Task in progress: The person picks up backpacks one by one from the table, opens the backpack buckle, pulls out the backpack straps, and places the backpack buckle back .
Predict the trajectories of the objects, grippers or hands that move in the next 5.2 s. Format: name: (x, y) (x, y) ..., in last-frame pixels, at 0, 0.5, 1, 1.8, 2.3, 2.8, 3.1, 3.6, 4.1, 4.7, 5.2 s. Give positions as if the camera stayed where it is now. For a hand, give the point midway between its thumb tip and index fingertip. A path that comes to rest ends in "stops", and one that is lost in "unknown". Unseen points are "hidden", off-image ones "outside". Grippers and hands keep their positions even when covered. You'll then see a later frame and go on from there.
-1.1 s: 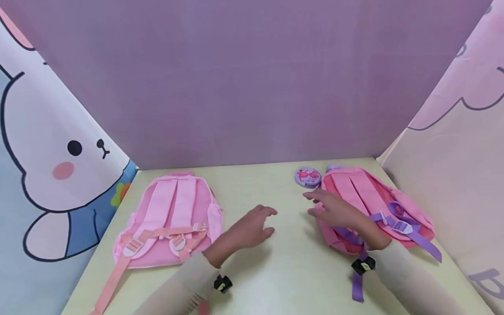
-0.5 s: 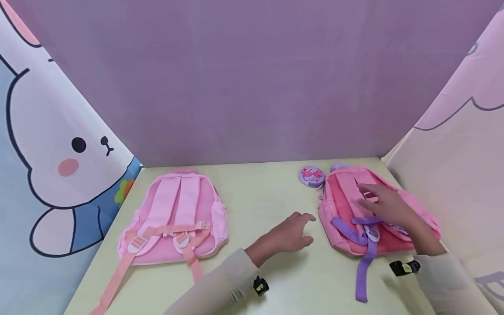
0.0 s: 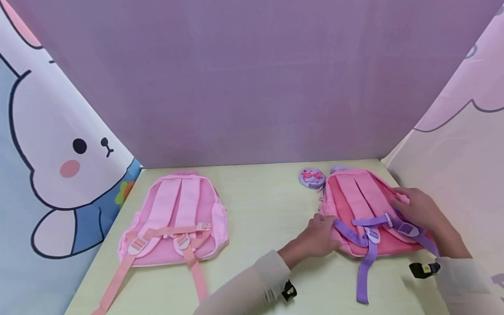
pink backpack with purple straps: (372, 212) (371, 212) (371, 212) (362, 213) (348, 214) (334, 215) (326, 214) (311, 214) (297, 214) (288, 215) (287, 215)
left hand: (339, 232) (347, 233) (347, 234) (337, 235) (323, 235) (307, 236) (299, 236) (281, 235) (265, 236) (253, 236) (251, 233)
right hand: (389, 195) (406, 206) (408, 207) (398, 209) (386, 211) (370, 211) (363, 211) (346, 212) (334, 213) (325, 214) (328, 212)

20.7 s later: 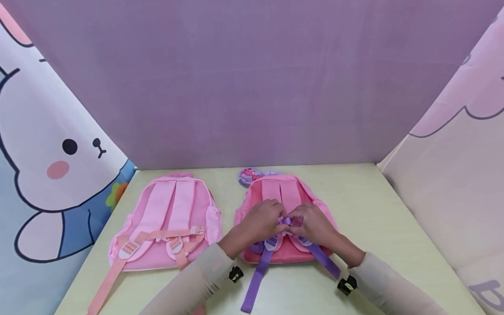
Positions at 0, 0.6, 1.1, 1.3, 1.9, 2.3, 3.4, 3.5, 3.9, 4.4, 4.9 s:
left hand: (285, 223) (283, 223) (285, 222) (286, 221) (283, 225) (283, 223) (288, 218) (288, 218) (290, 217) (293, 217) (274, 212)

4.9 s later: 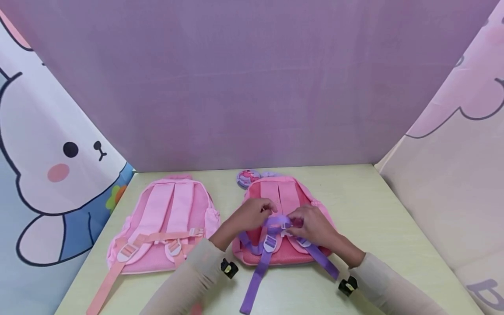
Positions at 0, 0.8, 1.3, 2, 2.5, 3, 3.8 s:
left hand: (272, 213) (281, 227) (280, 227) (281, 227) stops
right hand: (285, 227) (285, 226) (288, 225) (296, 222) (301, 223) (311, 222) (321, 224)

